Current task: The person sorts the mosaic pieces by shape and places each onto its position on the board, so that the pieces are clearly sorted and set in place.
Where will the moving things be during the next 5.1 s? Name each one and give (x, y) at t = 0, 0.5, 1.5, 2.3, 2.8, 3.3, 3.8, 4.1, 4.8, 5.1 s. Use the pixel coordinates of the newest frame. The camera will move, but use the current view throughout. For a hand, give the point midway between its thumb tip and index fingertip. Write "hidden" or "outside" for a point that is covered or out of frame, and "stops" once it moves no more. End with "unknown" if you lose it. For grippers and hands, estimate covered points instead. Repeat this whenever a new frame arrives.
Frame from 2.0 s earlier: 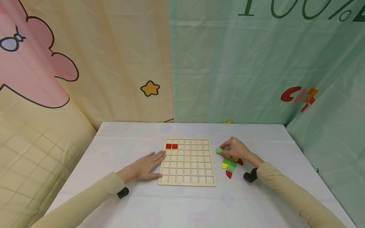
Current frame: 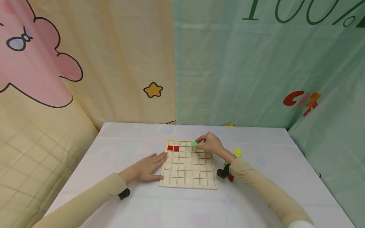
light green square tile: (194, 144) (188, 145) (183, 147) stops
right hand: (194, 145) (188, 146) (182, 148) (182, 149) (182, 149) (182, 149) (183, 148) (187, 145) (203, 141) (210, 142)

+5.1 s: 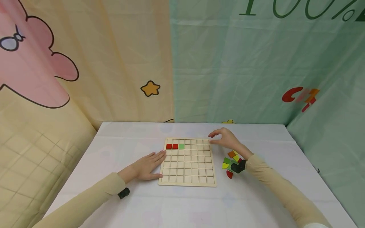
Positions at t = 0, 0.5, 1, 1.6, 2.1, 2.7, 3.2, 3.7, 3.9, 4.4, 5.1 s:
orange square tile: (232, 154) (232, 154) (232, 154) (232, 154) (231, 154) (227, 152) (225, 152) (226, 152) (226, 152) (225, 151) (219, 148)
right hand: (208, 140) (220, 144) (228, 151) (230, 155) (230, 155) (224, 153) (226, 154) (227, 154) (227, 154) (226, 153) (220, 149)

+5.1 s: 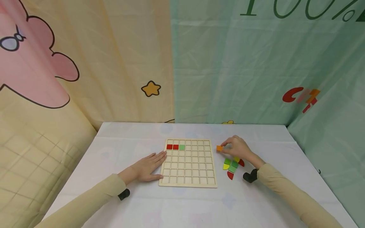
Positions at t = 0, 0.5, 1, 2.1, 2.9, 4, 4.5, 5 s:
orange square tile: (220, 148) (214, 147) (207, 145) (192, 144) (188, 146) stops
right hand: (220, 150) (214, 148) (207, 146) (192, 145) (188, 148) (188, 148) (188, 149) (194, 146)

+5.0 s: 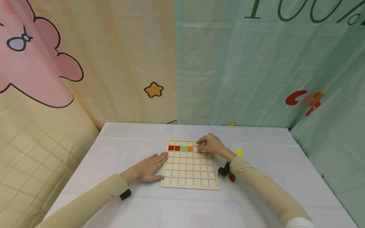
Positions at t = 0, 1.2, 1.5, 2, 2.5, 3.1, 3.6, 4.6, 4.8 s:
right hand: (196, 147) (218, 150) (223, 152) (230, 157) (233, 163) (236, 168) (237, 169) (235, 167) (235, 165)

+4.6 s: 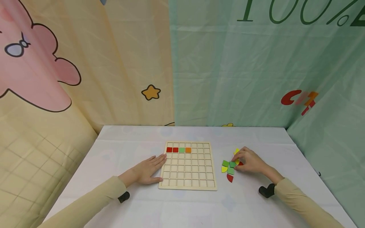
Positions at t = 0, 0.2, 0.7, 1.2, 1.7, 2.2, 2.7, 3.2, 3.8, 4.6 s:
green square tile: (233, 165) (233, 163) (230, 159) (224, 156) (217, 153) (211, 151) (205, 151) (199, 150) (195, 149) (195, 150)
right hand: (233, 167) (233, 165) (231, 161) (224, 158) (217, 155) (211, 153) (205, 152) (198, 151) (194, 151) (194, 151)

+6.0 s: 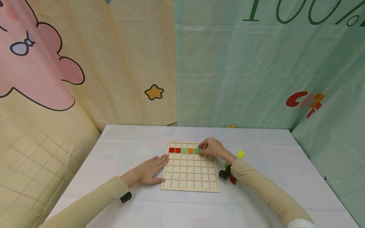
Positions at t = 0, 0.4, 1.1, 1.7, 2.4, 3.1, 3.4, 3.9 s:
right hand: (197, 151) (203, 149) (217, 150) (228, 153) (234, 158) (235, 170) (235, 172) (234, 174)

